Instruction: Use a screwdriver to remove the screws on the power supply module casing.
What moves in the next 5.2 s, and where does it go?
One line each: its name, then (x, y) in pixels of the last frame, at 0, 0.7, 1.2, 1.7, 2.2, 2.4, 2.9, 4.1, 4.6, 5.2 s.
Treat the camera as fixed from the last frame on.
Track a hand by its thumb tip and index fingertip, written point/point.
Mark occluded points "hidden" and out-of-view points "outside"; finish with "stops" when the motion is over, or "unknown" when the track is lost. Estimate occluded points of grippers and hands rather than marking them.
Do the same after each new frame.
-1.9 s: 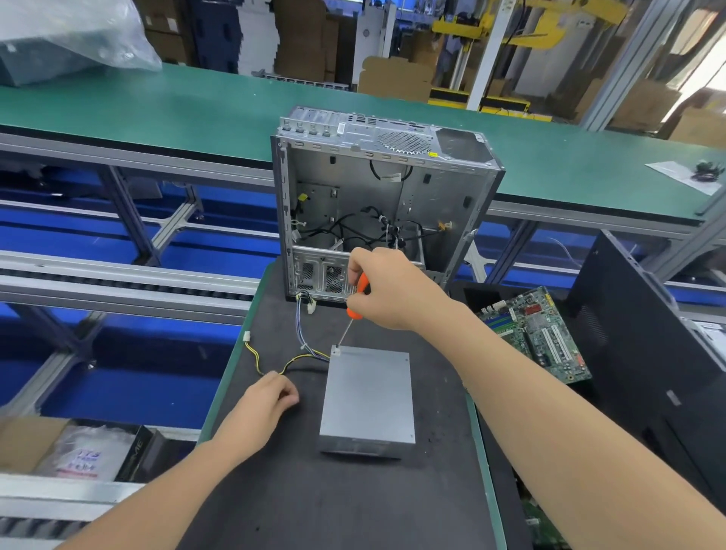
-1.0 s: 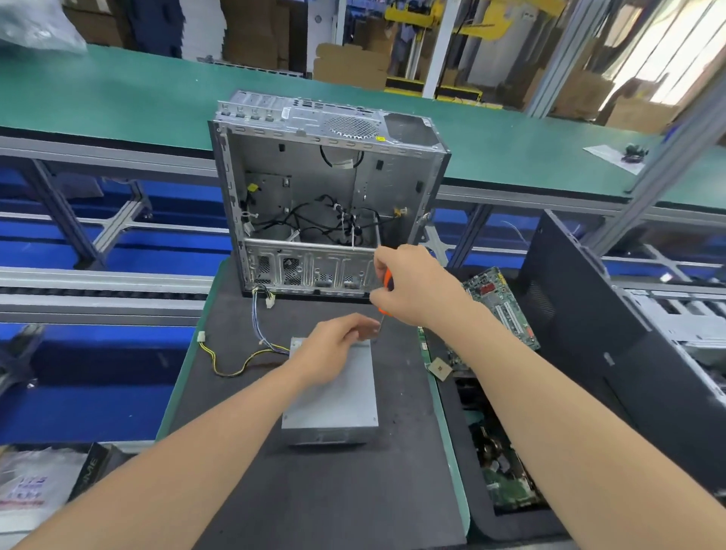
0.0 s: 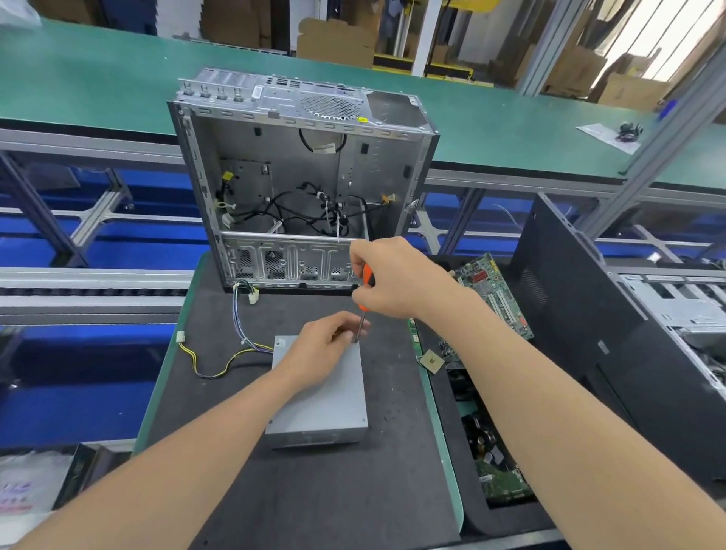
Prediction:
left hand: (345, 334)/(364, 327) (358, 325)/(362, 342) (350, 330)/(361, 345) (352, 329)/(363, 345) (354, 324)/(363, 338) (354, 325)/(364, 341) (355, 325)/(369, 338) (348, 336)/(376, 344) (381, 312)/(384, 312) (385, 301)/(390, 296)
right hand: (363, 289)/(362, 277) (357, 292)/(362, 286) (354, 263)/(365, 265) (356, 263)/(375, 263) (355, 282)/(364, 279) (353, 256)/(366, 258) (360, 285)/(365, 281) (355, 261)/(363, 268) (346, 283)/(363, 284) (362, 276)/(376, 271)

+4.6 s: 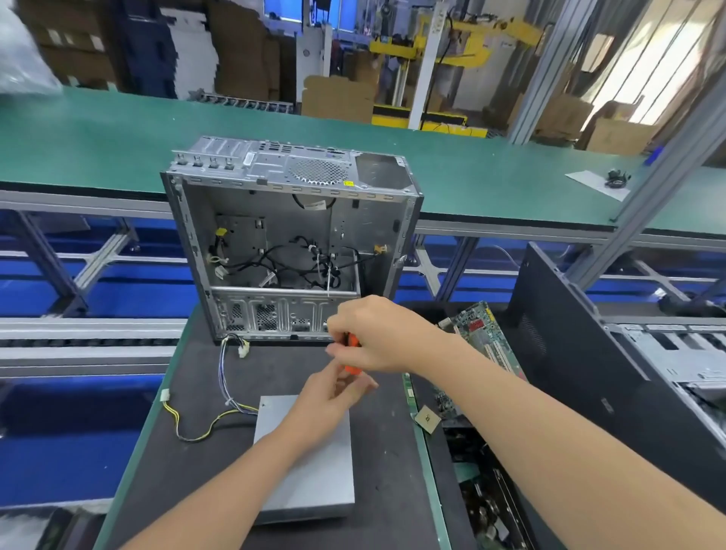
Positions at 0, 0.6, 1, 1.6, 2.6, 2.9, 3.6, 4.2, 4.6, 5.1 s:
orange and black screwdriver: (352, 361) (358, 356) (358, 348) (358, 352) (350, 358) stops
left hand: (368, 374)/(371, 373) (371, 363)/(377, 357) (366, 362)/(372, 364) (367, 362)/(373, 359) (357, 366)/(368, 353) (359, 366)/(368, 368) (360, 371)/(367, 366) (359, 371)/(367, 356) (361, 372)/(365, 367) (361, 370)/(365, 363)
right hand: (330, 347)/(347, 347) (346, 337)/(361, 331) (356, 353)/(352, 343) (353, 345)/(358, 332) (357, 368)/(346, 351) (326, 333)/(363, 319) (345, 368)/(340, 350) (353, 371)/(351, 349) (334, 328)/(369, 328) (354, 368)/(345, 349)

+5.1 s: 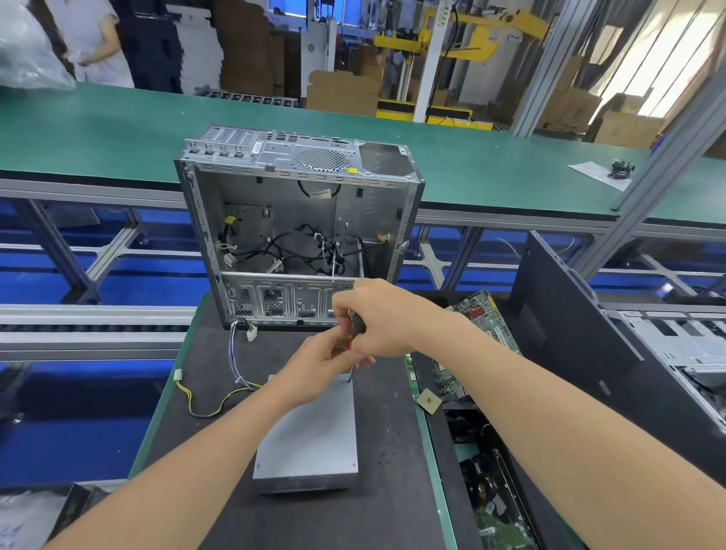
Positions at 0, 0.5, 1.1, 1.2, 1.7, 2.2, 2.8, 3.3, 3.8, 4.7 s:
right hand: (357, 345)/(349, 327) (353, 325)/(351, 317) (335, 309)/(365, 304) (344, 312)/(362, 305) (362, 334)/(346, 331) (355, 327)/(349, 318) (346, 319)/(356, 311) (333, 317)/(358, 307) (360, 337)/(350, 331) (337, 334)/(343, 323)

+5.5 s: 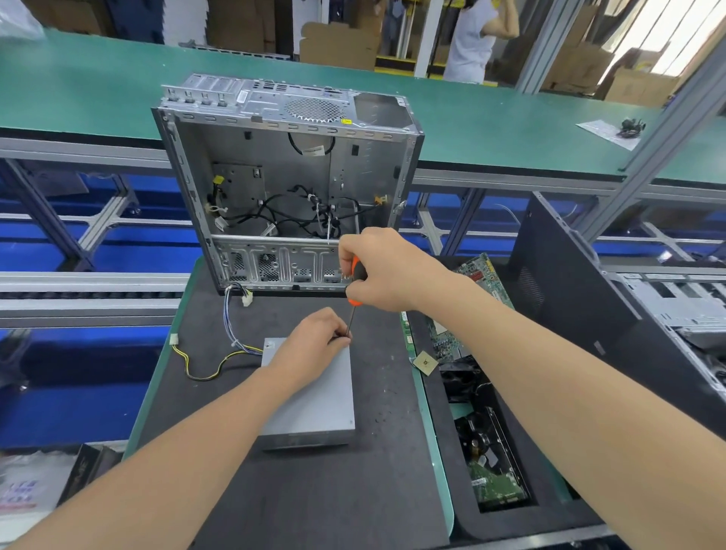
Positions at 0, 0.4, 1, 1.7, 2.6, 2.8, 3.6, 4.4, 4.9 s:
orange and black screwdriver: (355, 294) (323, 292) (262, 342) (266, 364) (240, 382) (253, 376) (246, 385) (245, 390) (245, 392)
left hand: (344, 339)/(344, 340) (249, 338)/(244, 341) (210, 418)/(214, 405) (257, 399)/(269, 398) (252, 410)/(263, 411) (255, 413)/(261, 419) (257, 416)/(265, 417) (254, 402)/(268, 430) (248, 416)/(267, 433)
right hand: (353, 287)/(348, 273) (317, 276)/(320, 265) (257, 324)/(263, 312) (250, 353)/(256, 340) (225, 388)/(212, 369) (221, 347)/(249, 343) (221, 334)/(237, 342) (228, 359)/(242, 358) (226, 337)/(235, 345)

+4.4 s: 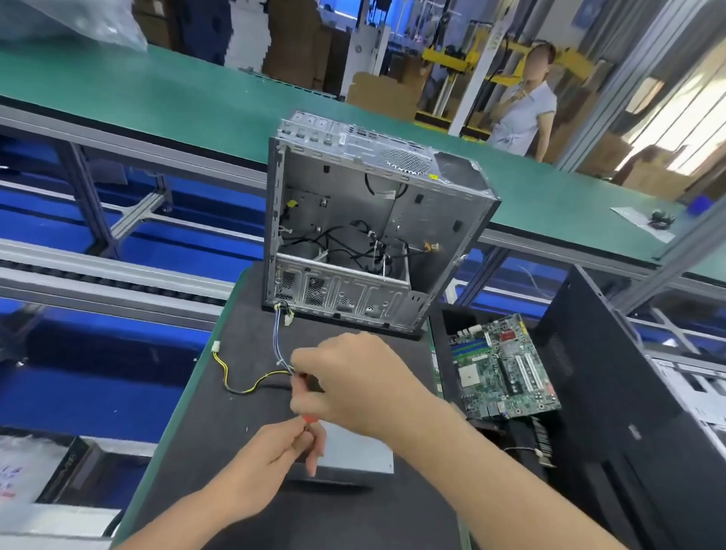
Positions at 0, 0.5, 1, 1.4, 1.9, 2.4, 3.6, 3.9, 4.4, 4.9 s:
orange and black screwdriver: (309, 414) (310, 416) (312, 418) (312, 416) (303, 409) hidden (300, 398) (309, 407) (302, 403) hidden
left hand: (302, 427)/(318, 460) (294, 441)/(316, 463) (305, 434)/(314, 464) (306, 434)/(316, 458) (302, 436)/(319, 461) (290, 440)/(320, 463) (308, 432)/(323, 454) stops
right hand: (307, 382)/(323, 383) (308, 359)/(322, 369) (305, 359)/(342, 370) (308, 409)/(319, 392) (292, 383)/(307, 384) (294, 373)/(318, 377) (287, 369)/(318, 367) (295, 405)/(306, 401) (282, 387)/(305, 378) (290, 365)/(312, 372)

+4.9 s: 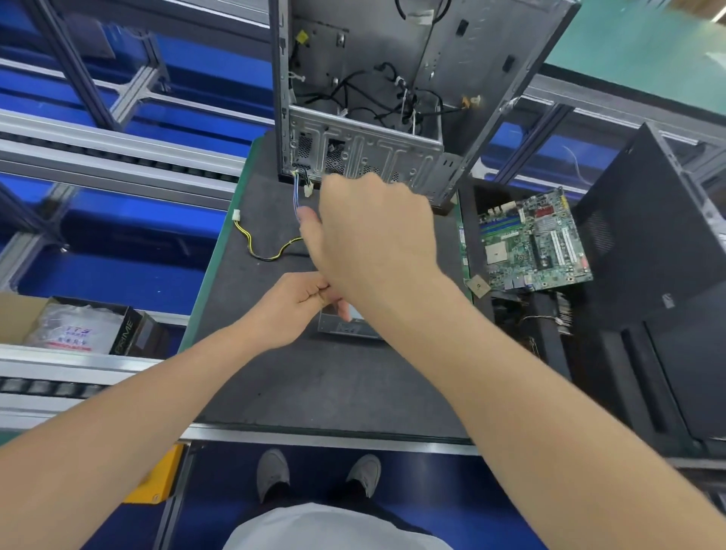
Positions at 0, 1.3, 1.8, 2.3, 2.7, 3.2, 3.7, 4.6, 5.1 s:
left hand: (338, 284)/(351, 307) (340, 265)/(348, 262) (343, 256)/(356, 248) (342, 262)/(351, 252) (347, 253)/(359, 250) (346, 257)/(357, 242) (347, 260)/(356, 249) (345, 262)/(348, 250) (340, 271)/(347, 253)
right hand: (315, 206)/(339, 212) (320, 231)/(341, 206) (327, 256)/(326, 236) (319, 220)/(346, 214) (326, 256)/(328, 231) (335, 241)/(334, 223) (305, 202)/(359, 204) (310, 223)/(325, 208) (311, 224)/(327, 206)

